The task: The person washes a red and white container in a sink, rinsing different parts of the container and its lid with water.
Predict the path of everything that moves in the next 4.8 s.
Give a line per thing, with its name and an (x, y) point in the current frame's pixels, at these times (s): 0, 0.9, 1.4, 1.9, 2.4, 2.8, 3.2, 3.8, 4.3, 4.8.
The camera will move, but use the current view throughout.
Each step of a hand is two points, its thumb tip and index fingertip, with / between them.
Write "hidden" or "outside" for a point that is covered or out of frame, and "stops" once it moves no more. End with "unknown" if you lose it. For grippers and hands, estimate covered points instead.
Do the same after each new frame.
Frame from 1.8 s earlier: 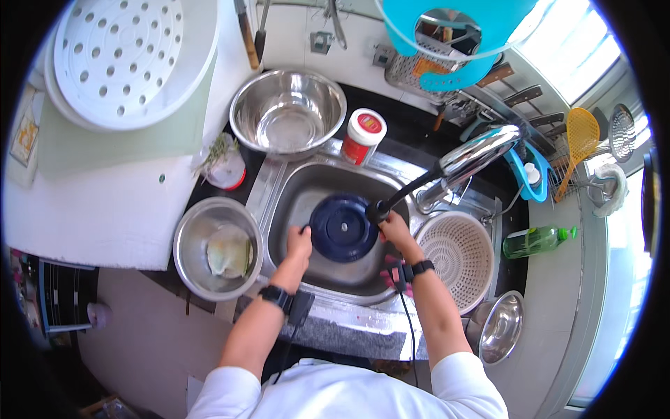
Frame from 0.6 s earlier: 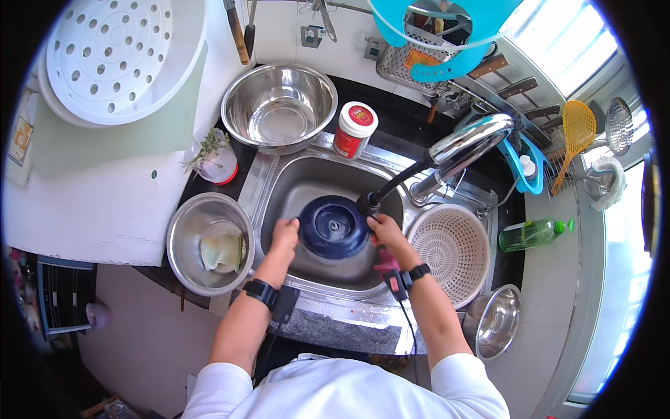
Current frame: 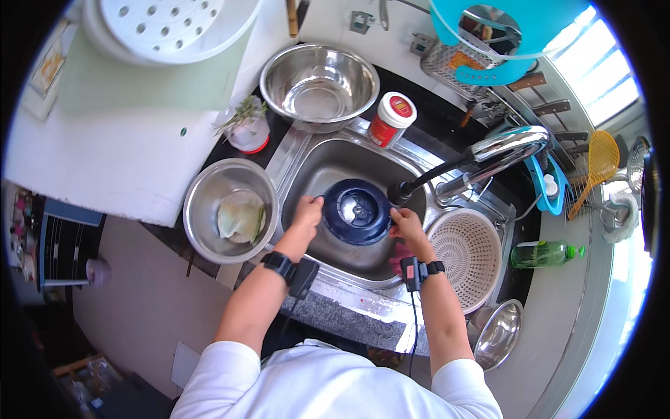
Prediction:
dark blue round lid: (356, 212) (364, 214) (363, 214) (354, 210) (350, 215) (358, 218) (355, 219) (356, 216) (359, 226) (353, 216)
left hand: (321, 197)/(322, 201) (328, 205)/(326, 208) (327, 204)/(324, 210) (325, 199)/(316, 197) (321, 204)/(316, 206) (327, 209)/(322, 210) (324, 211)/(318, 210) (324, 213)/(322, 206) (324, 229)/(321, 221) (319, 215)/(313, 200)
right hand: (391, 208)/(390, 216) (398, 208)/(399, 218) (397, 210)/(397, 216) (388, 209)/(385, 214) (385, 210)/(385, 217) (390, 216)/(389, 223) (385, 216)/(386, 221) (391, 219)/(392, 220) (396, 229)/(400, 224) (396, 144)/(418, 117)

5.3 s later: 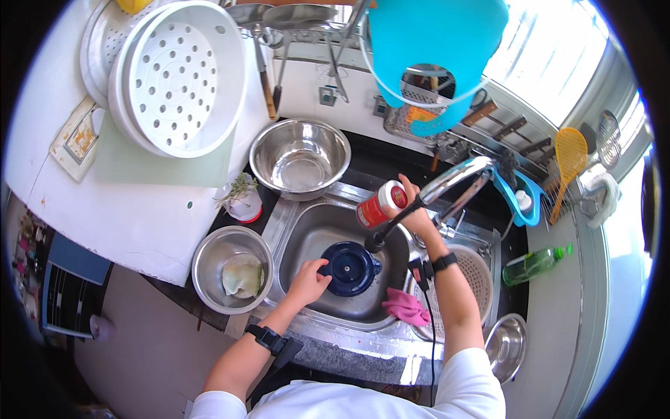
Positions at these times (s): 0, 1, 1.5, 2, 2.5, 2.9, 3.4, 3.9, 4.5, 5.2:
dark blue round lid: (349, 268) (375, 286) stops
red and white container: (376, 209) (351, 274) (350, 272) (346, 269) (347, 265) (356, 266) (341, 264) (342, 263) (350, 268) (332, 269)
white container lid with red label: (396, 197) (361, 254) (359, 253) (354, 252) (355, 258) (365, 259) (353, 258) (355, 258) (363, 264) (341, 264)
left hand: (332, 279)/(326, 261) (363, 279)/(349, 239) (360, 278)/(348, 241) (361, 274)/(348, 246) (356, 279)/(353, 246) (361, 281)/(355, 242) (349, 282)/(346, 244) (354, 282)/(349, 244) (359, 292)/(353, 261) (343, 285)/(333, 251)
right hand: (385, 210)/(399, 178) (458, 236)/(457, 226) (433, 246)/(433, 238) (356, 249)/(356, 243) (353, 249)/(352, 245) (400, 259)/(399, 249) (568, 246)/(557, 245) (568, 246)/(558, 246) (347, 275)/(350, 256) (330, 288)/(340, 262)

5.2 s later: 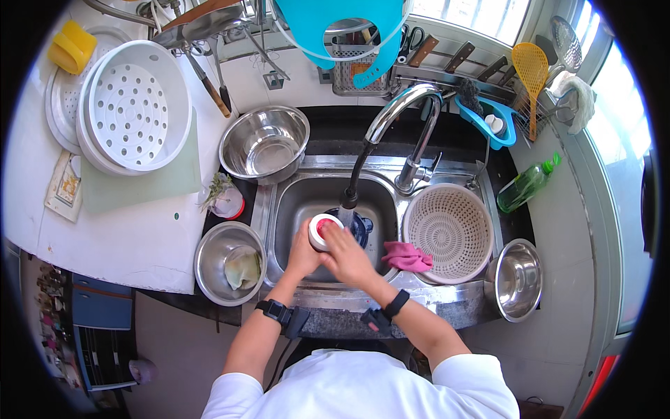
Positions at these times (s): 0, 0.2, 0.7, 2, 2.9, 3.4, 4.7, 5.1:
red and white container: (322, 239) (321, 241) (323, 240) (330, 227) (337, 218) (344, 215) (346, 221) (335, 222)
white container lid with red label: (326, 229) (325, 232) (325, 230) (362, 230) (383, 218) (375, 220) (381, 227) (382, 226)
left hand: (335, 250)/(315, 220) (336, 252)/(315, 220) (338, 248)/(321, 218) (334, 243)/(321, 211) (345, 235)/(336, 203) (348, 232)/(333, 196) (351, 238)/(337, 202) (341, 240)/(328, 205)
right hand: (321, 255)/(323, 228) (326, 248)/(327, 224) (328, 241)/(329, 218) (371, 226)/(369, 215) (339, 211)/(338, 206) (384, 208)/(384, 195) (385, 220)/(388, 209) (486, 182)/(481, 180)

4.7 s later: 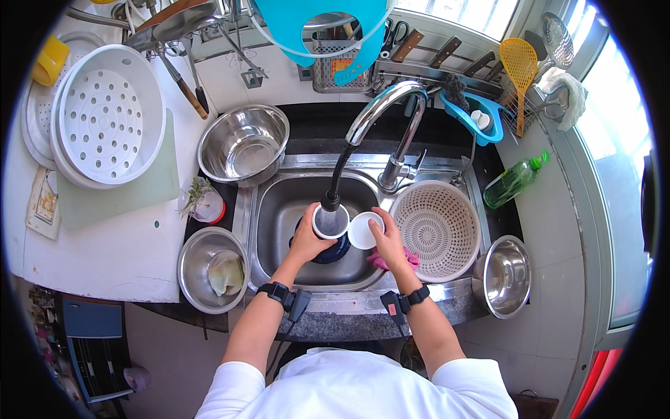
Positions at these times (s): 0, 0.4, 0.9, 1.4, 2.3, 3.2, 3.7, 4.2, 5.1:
red and white container: (330, 222) (319, 223) (316, 224) (328, 221) (328, 220) (327, 216) (321, 226) (322, 231) (329, 225)
white container lid with red label: (365, 230) (366, 230) (366, 230) (366, 230) (366, 230) (362, 221) (323, 218) (322, 225) (353, 218)
left hand: (335, 240)/(320, 203) (326, 242)/(311, 206) (323, 244)/(309, 209) (332, 239)/(319, 203) (337, 238)/(323, 200) (332, 235)/(316, 199) (334, 237)/(317, 205) (335, 246)/(316, 205) (291, 231)/(280, 224)
right hand: (370, 221)/(372, 210) (473, 180)/(468, 178) (541, 150)/(533, 155) (452, 175)/(438, 176) (330, 214)/(328, 212) (370, 211)/(375, 199) (318, 230)/(325, 209) (319, 232)/(321, 211) (345, 210)/(354, 201)

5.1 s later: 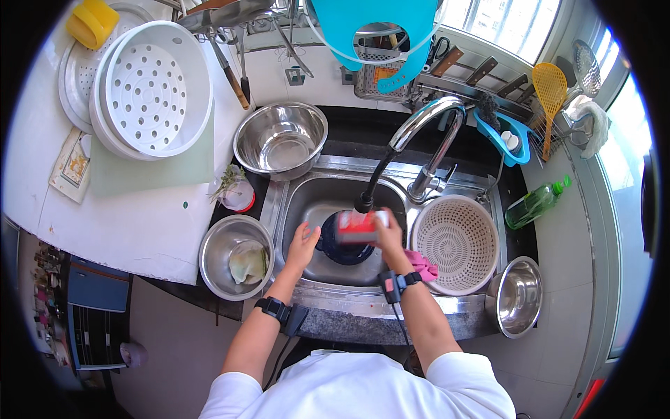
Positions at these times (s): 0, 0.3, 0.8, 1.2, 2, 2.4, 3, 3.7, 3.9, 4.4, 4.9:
red and white container: (355, 227) (348, 231) (345, 230) (342, 234) (356, 233) (352, 234) (353, 232) (353, 234) (345, 233) stops
white container lid with red label: (382, 222) (373, 225) (372, 230) (352, 220) (365, 221) (361, 222) (362, 221) (363, 223) (352, 224) stops
pink cloth: (421, 266) (421, 266) (421, 266) (421, 266) (421, 266) (409, 240) (434, 238) (392, 207) (348, 206) (343, 211) (354, 208)
left hand: (317, 229)/(306, 222) (321, 226)/(310, 221) (310, 219)/(310, 217) (346, 251)/(335, 213) (363, 242)/(350, 208) (357, 246)/(346, 209) (358, 245)/(347, 207) (359, 246)/(350, 209) (359, 243)/(352, 212) (362, 246)/(359, 217) (356, 241)/(340, 213)
right hand: (372, 215)/(381, 207) (368, 218)/(372, 210) (368, 216)/(361, 214) (341, 229)/(348, 215) (385, 222)/(388, 219) (416, 251)/(411, 243) (408, 241)/(410, 241) (393, 217)/(391, 208) (352, 224)/(349, 217) (343, 224)/(344, 212) (352, 231)/(354, 221)

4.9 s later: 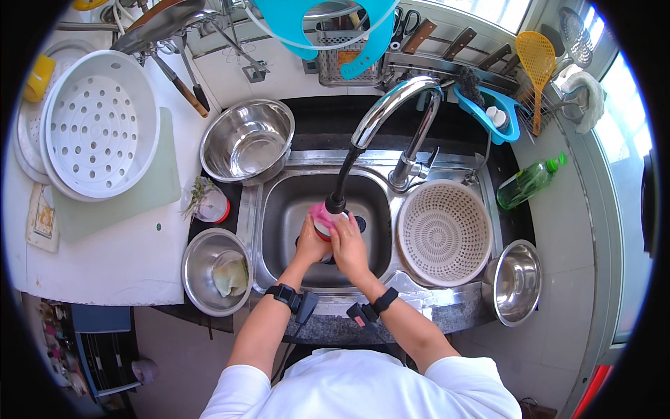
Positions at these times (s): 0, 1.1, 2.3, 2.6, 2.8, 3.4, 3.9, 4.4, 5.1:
red and white container: (323, 231) (333, 236) (325, 225) (331, 235) (335, 238) (324, 228) (334, 239) (328, 243) (329, 234)
white container lid with red label: (325, 223) (337, 225) (323, 212) (332, 220) (337, 226) (325, 218) (338, 226) (332, 223) hidden
pink cloth: (323, 215) (350, 244) (330, 214) (347, 250) (351, 248) (333, 239) (353, 254) (331, 227) (348, 260)
left hand: (340, 238)/(319, 211) (342, 248)/(331, 208) (334, 224)/(320, 202) (344, 241)/(330, 213) (346, 243)/(331, 209) (337, 235)/(320, 204) (340, 251)/(328, 210) (339, 248)/(330, 211) (344, 246)/(339, 216)
right hand: (332, 231)/(334, 219) (346, 210)/(344, 202) (326, 222)/(334, 206) (323, 208)/(331, 204) (341, 195)/(343, 199) (332, 222)/(329, 209) (351, 221)/(344, 211) (350, 242)/(339, 235) (320, 223)/(321, 210)

